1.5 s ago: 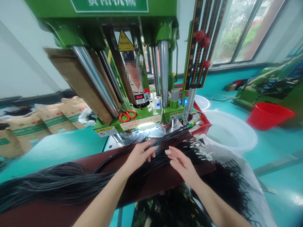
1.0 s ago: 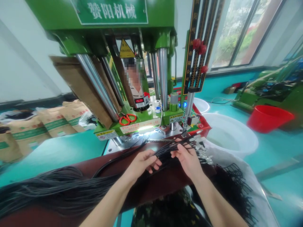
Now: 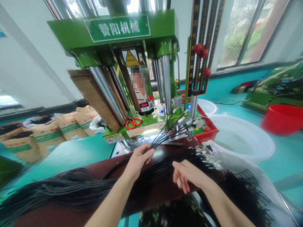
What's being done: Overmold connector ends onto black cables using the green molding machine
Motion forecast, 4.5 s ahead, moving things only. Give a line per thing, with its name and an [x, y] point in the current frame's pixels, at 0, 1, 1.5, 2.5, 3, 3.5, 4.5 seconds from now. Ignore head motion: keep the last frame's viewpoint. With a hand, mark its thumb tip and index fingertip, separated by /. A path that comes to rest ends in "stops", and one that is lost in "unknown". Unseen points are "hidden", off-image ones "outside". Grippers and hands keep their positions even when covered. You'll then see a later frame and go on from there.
bunch of black cables with metal plugs: [165, 135] [173, 180] [173, 186] [163, 172] [173, 175] [166, 167] [162, 166]
metal connector fixture bar: hidden [168, 144] [168, 144] [171, 152] [172, 157] [173, 156] [170, 157]
left hand: [154, 149]/[152, 152] [176, 189]/[179, 198] [176, 178]/[180, 188] [170, 175]/[168, 178] [178, 178]/[177, 183] [169, 169]/[169, 174] [166, 167]/[166, 172]
right hand: [173, 160]/[174, 177] [171, 159]/[164, 152] [163, 171]/[156, 168] [179, 167]/[177, 158] [182, 167]/[178, 162] [181, 166]/[179, 160] [179, 168]/[177, 162]

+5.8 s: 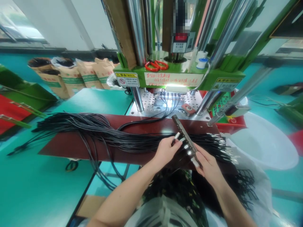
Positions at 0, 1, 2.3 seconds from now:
left hand: [181, 141]/[178, 147] [170, 132]/[172, 136] [173, 130]/[169, 141]

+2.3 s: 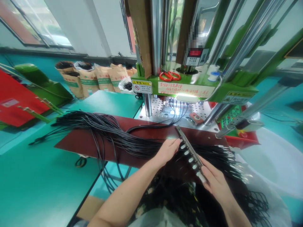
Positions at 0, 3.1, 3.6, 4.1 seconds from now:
bunch of black cables with metal plugs: [185, 158] [190, 144] stops
metal connector fixture bar: [191, 153] [198, 146] stops
bunch of black cables with molded ends: [178, 112] [178, 115] [175, 112] [180, 123]
left hand: [180, 139]/[176, 150] [178, 123]/[175, 121] [178, 118]/[174, 116] [181, 113]/[189, 117]

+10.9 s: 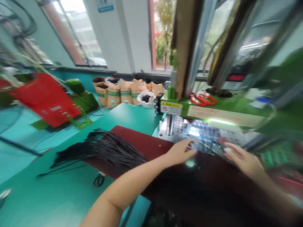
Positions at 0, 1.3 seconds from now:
left hand: [195, 152]/[194, 144] [200, 132]/[199, 131]
right hand: [224, 147]/[222, 143] [213, 134]/[211, 134]

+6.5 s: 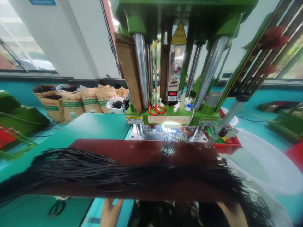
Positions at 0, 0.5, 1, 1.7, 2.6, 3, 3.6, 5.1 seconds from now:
bunch of black cables with metal plugs: hidden hidden hidden hidden [215, 169] [225, 183] [205, 191] [184, 170]
left hand: [123, 192]/[117, 186] [123, 194]/[116, 189] [121, 198]/[114, 190] [180, 173]/[179, 169] [177, 173]/[176, 169] outside [207, 201]/[207, 215] [190, 171]/[190, 175]
right hand: [219, 196]/[220, 192] [218, 197]/[220, 195] [216, 198]/[218, 192] [227, 212]/[227, 195] [236, 178]/[219, 152] [218, 189]/[200, 184] [205, 164]/[192, 160] [190, 145]/[185, 142]

